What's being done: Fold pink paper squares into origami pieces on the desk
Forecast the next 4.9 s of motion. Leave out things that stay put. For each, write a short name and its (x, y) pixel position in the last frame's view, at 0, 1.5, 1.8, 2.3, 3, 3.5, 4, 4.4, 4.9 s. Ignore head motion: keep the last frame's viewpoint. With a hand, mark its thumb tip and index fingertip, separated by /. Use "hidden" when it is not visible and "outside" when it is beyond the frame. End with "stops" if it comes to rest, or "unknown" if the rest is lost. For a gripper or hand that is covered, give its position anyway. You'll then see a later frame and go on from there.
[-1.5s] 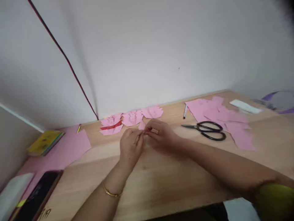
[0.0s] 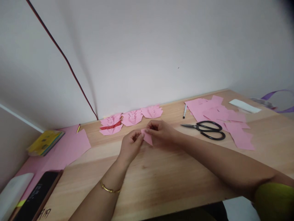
folded pink paper piece: (147, 137) (148, 140) stops

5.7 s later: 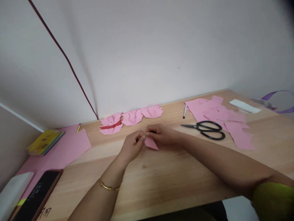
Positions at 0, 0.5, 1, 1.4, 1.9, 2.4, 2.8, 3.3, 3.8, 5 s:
folded pink paper piece: (150, 142) (150, 142) (150, 142) (150, 140) (150, 141) (150, 141) (149, 140) (150, 141) (149, 140) (145, 133)
left hand: (145, 137)/(144, 142) (145, 137)/(145, 142) (145, 136)/(143, 142) (146, 136)/(145, 142) (145, 136)/(143, 142) (146, 137)/(145, 142) (145, 135)/(144, 142) (146, 135)/(145, 140) (146, 134)/(145, 139) (145, 133)/(144, 131)

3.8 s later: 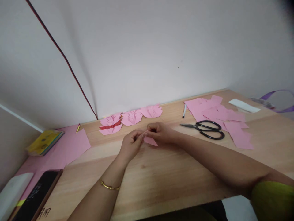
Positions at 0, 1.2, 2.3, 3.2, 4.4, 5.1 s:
folded pink paper piece: (149, 140) (144, 133) (142, 132) (143, 130) (139, 130) (137, 129)
left hand: (145, 134)/(144, 139) (144, 133)/(144, 131) (144, 134)/(141, 127) (145, 134)/(144, 129) (144, 135)/(142, 132) (142, 133)/(142, 134)
right hand: (145, 134)/(153, 136) (145, 134)/(148, 135) (145, 134)/(148, 135) (147, 130)/(147, 131) (145, 133)/(146, 137) (145, 134)/(144, 132)

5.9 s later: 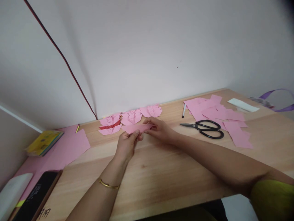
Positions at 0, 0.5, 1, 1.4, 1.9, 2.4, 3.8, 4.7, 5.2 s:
left hand: (140, 130)/(139, 131) (140, 130)/(137, 128) (142, 132)/(142, 130) (143, 133)/(144, 127) (136, 127)/(139, 125) (139, 131)/(137, 125) (142, 134)/(142, 133) (144, 133)/(144, 137) (143, 133)/(143, 137)
right hand: (146, 131)/(144, 125) (147, 129)/(144, 118) (145, 130)/(146, 130) (144, 132)/(146, 132) (145, 133)/(145, 134) (145, 135)/(143, 134) (144, 134)/(144, 134) (145, 133)/(147, 131) (144, 134)/(146, 131)

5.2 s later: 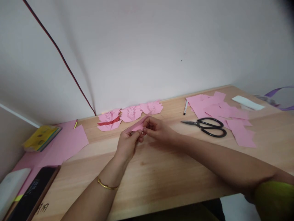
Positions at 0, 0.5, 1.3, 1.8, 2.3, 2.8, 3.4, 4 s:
folded pink paper piece: (138, 126) (138, 127) (138, 125) (137, 126) (137, 127) (140, 130) (142, 136) (144, 137)
left hand: (142, 130)/(142, 134) (142, 131)/(142, 132) (143, 131)/(143, 134) (140, 131)/(138, 135) (138, 126)/(138, 124) (139, 129)/(143, 129) (140, 133)/(142, 129) (143, 139)/(142, 143)
right hand: (143, 131)/(146, 129) (143, 131)/(144, 131) (144, 130)/(146, 129) (147, 128)/(143, 126) (144, 131)/(144, 133) (145, 128)/(146, 129) (146, 134)/(147, 137) (146, 140)/(149, 140)

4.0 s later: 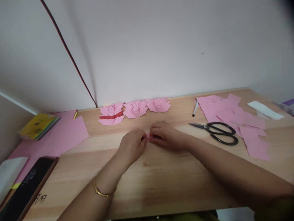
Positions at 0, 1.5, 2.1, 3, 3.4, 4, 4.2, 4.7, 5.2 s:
folded pink paper piece: (148, 137) (149, 142) (148, 142) (148, 142) (148, 142) (148, 141) stops
left hand: (147, 139)/(146, 143) (144, 144)/(142, 151) (143, 141)/(140, 148) (143, 141)/(141, 148) (142, 141)/(141, 148) (143, 141)/(140, 148) (143, 141)/(140, 147) (140, 141)/(144, 143) (140, 145)/(150, 149)
right hand: (151, 141)/(153, 140) (152, 142)/(159, 143) (151, 141)/(158, 142) (155, 141)/(159, 143) (153, 140)/(159, 142) (155, 139)/(150, 137) (154, 139)/(150, 141) stops

